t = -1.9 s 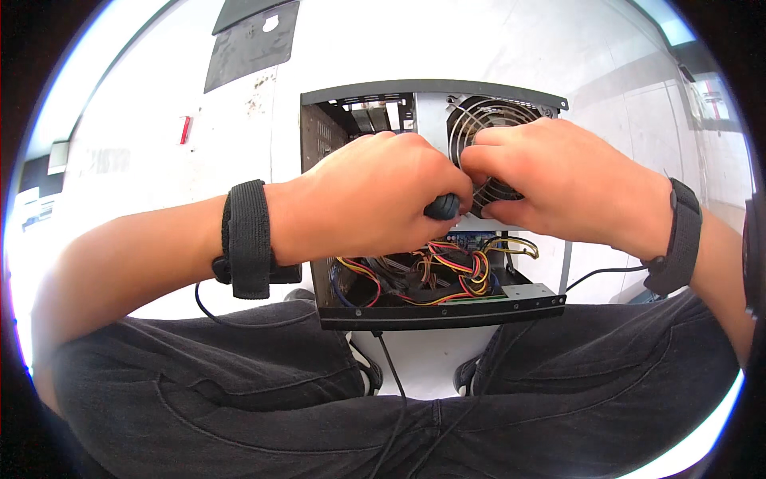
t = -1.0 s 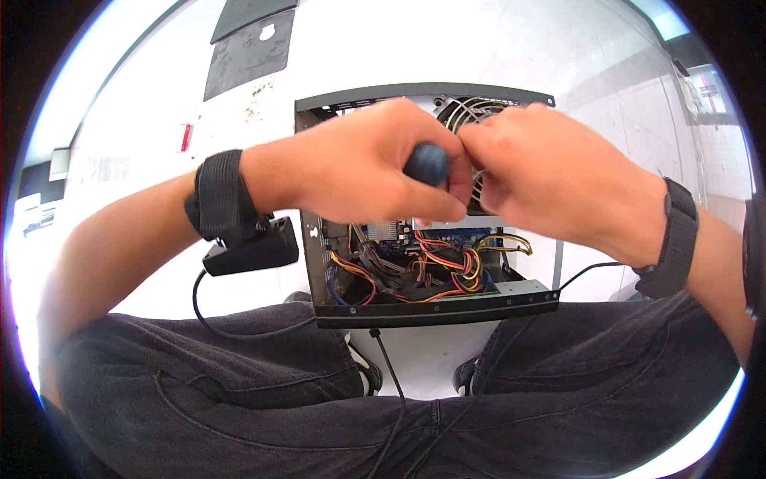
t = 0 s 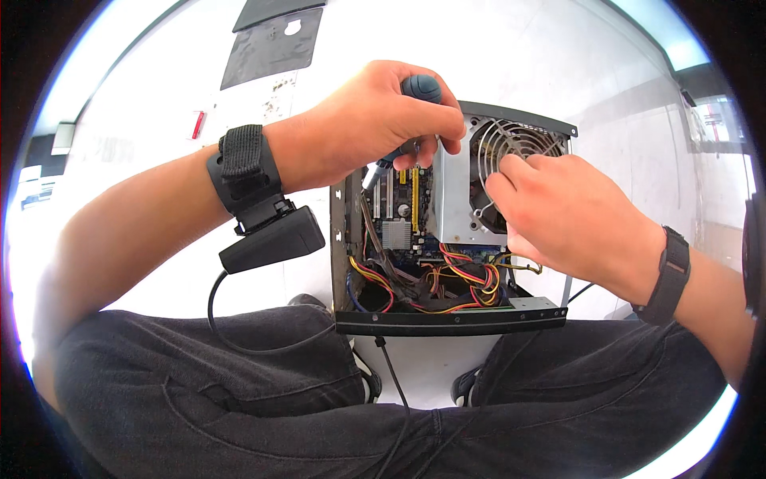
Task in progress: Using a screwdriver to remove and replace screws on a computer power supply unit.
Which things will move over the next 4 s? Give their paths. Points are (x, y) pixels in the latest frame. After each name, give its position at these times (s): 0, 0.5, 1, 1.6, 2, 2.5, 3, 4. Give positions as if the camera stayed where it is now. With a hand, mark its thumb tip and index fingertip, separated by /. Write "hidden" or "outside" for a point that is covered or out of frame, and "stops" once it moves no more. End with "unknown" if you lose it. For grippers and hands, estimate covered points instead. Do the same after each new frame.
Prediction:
blue and black screwdriver: (409, 114) (399, 104) (397, 89) (406, 88) (399, 95) (391, 99) (393, 99) hidden
round wire fan grille: (522, 171) (524, 166) (528, 162) (539, 172) (522, 208) (536, 179) (521, 186) (515, 182)
left hand: (463, 130)/(456, 135) (449, 110)/(443, 116) (441, 101)/(434, 105) (440, 105)/(435, 105) (435, 110)/(428, 113) (430, 114)/(422, 116) (430, 113)/(422, 114) unknown
right hand: (521, 225)/(521, 202) (537, 210)/(539, 192) (551, 229)/(554, 221) (565, 253)/(564, 244) (523, 269)/(529, 260) (582, 147)/(572, 148) (572, 173)/(567, 177) (544, 198)/(573, 193)

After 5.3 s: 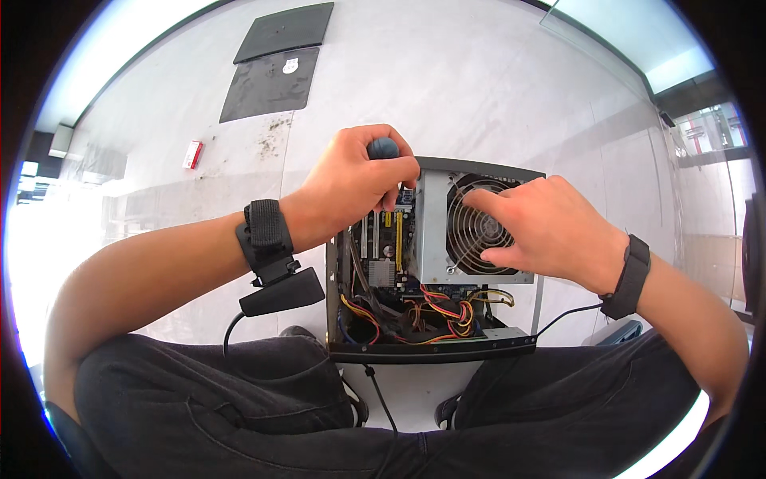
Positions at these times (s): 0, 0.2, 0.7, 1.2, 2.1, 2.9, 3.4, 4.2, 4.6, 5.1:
blue and black screwdriver: (383, 154) (382, 157) (381, 160) (383, 160) (402, 189) (419, 243) (425, 237) (426, 238) (433, 227) (487, 211)
round wire fan grille: (488, 225) (488, 225) (487, 224) (486, 225) (488, 225) (486, 226) (492, 241) stops
left hand: (416, 171)/(408, 172) (417, 173)/(409, 174) (415, 176)/(408, 177) (414, 178)/(409, 180) (434, 210)/(433, 211) (438, 271)/(432, 269) (438, 264)/(432, 257) (437, 260)/(429, 252) (438, 262)/(430, 254) (528, 226)/(525, 216)
right hand: (498, 250)/(489, 208) (493, 252)/(486, 206) (474, 257)/(477, 199) (475, 256)/(475, 194) (481, 251)/(480, 201) (481, 238)/(487, 202) (496, 195)/(504, 181) (504, 206)/(515, 209) (492, 207)/(500, 194) (524, 192)/(508, 145)

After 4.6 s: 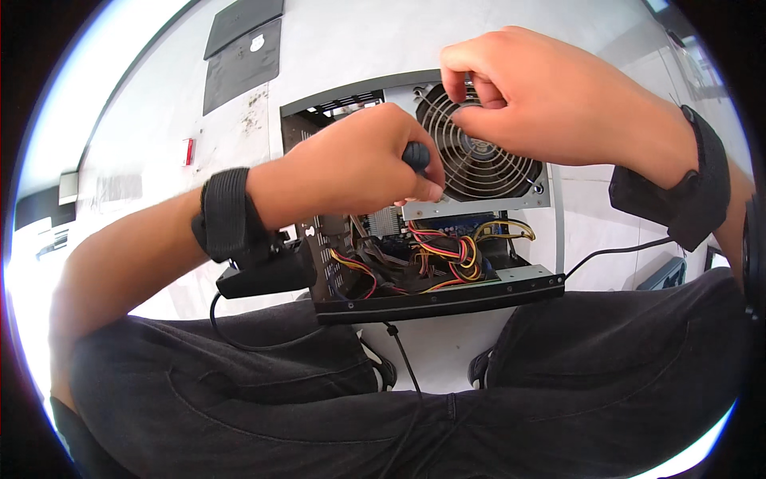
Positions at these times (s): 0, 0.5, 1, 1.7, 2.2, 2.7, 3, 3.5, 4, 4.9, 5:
blue and black screwdriver: (415, 157) (447, 111) (460, 110) (471, 108) (484, 117) (470, 162) (464, 166) (465, 153) (457, 173) (485, 180) (485, 163)
left hand: (427, 196)/(420, 189) (500, 114)/(503, 108) (490, 160)/(493, 143) (489, 162)/(494, 148) (501, 178)/(504, 145) (454, 216)/(469, 157) (460, 223)/(472, 157) (458, 215)/(476, 154) (418, 252)/(469, 177) (471, 231)/(501, 154) (473, 218)/(494, 142)
right hand: (472, 116)/(480, 99) (489, 75)/(448, 24) (519, 94)/(481, 44) (515, 110)/(482, 57) (513, 134)/(484, 79) (503, 172)/(478, 113) (501, 178)/(477, 117) (505, 174)/(481, 108) (506, 191)/(483, 120) (504, 196)/(482, 117) (506, 200)/(485, 120)

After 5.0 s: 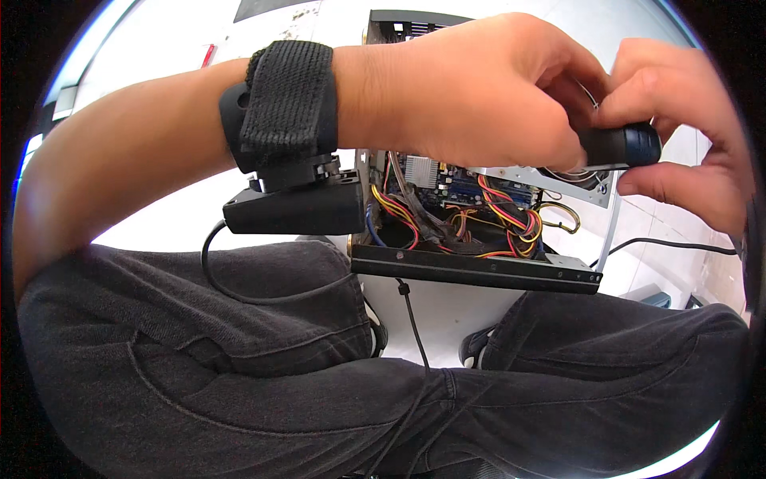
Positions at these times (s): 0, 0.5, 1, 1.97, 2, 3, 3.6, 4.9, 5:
blue and black screwdriver: (602, 146) (592, 128) (588, 131) (593, 130) (591, 127) (605, 174) (582, 169) (578, 173) (572, 181)
left hand: (596, 190)/(605, 131) (593, 195)/(596, 135) (609, 193)/(603, 112) (606, 221)/(616, 133) (603, 217)/(612, 135) (576, 188)/(580, 147) (558, 198)/(564, 147) (558, 188)/(561, 166) (552, 147)/(568, 141)
right hand: (611, 185)/(608, 110) (607, 181)/(608, 111) (615, 165)/(616, 108) (610, 164)/(620, 128) (612, 169)/(622, 132) (607, 186)/(635, 164) (606, 157)/(632, 146) (609, 212)/(598, 145) (603, 228)/(601, 166)

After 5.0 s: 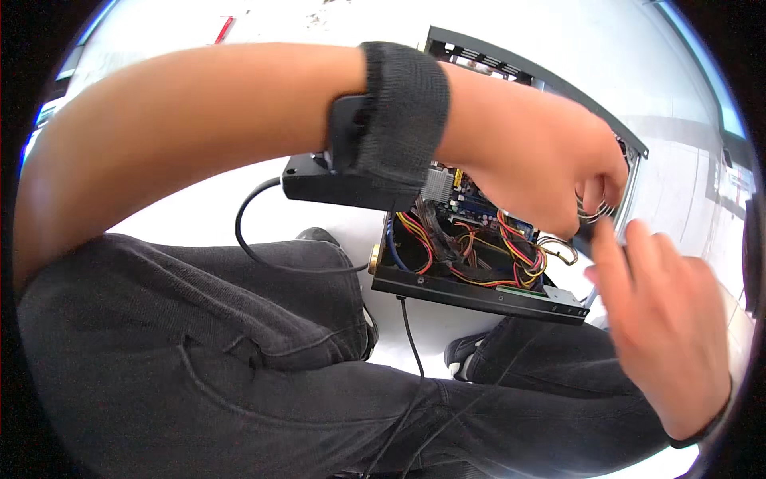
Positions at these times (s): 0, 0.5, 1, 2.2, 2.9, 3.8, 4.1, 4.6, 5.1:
blue and black screwdriver: (586, 239) (608, 264) (566, 225) (553, 238) (541, 229) (531, 235) (536, 233) stops
left hand: (580, 213)/(592, 204) (555, 217)/(563, 199) (547, 302)/(540, 239) (551, 275)/(540, 216) (532, 268)/(542, 227) (535, 260)/(520, 223) (536, 262)/(534, 218) (543, 260)/(527, 223) (547, 259)/(524, 225)
right hand: (603, 283)/(614, 233) (583, 229)/(586, 248) (558, 193)/(553, 225) (568, 137)/(606, 109) (566, 131)/(605, 103) stops

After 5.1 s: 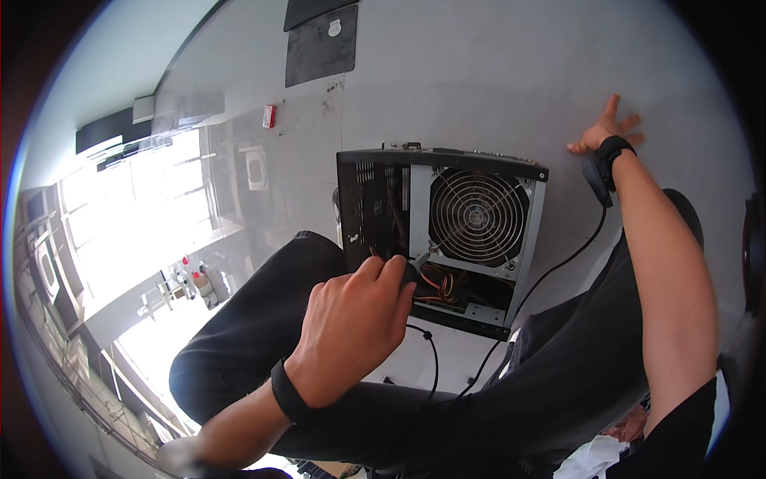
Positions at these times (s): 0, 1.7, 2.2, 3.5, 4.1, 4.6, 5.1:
blue and black screwdriver: (409, 273) hidden hidden hidden hidden hidden (150, 347)
left hand: (406, 291)/(396, 268) (437, 384)/(429, 363) (413, 363)/(405, 347) (471, 376)/(459, 367) (490, 374)/(490, 367) (494, 377)/(494, 365) (198, 410)/(175, 344)
right hand: (573, 144)/(616, 93) (593, 180)/(622, 117) (576, 179)/(613, 109) (578, 178)/(616, 110) (587, 173)/(617, 106) stops

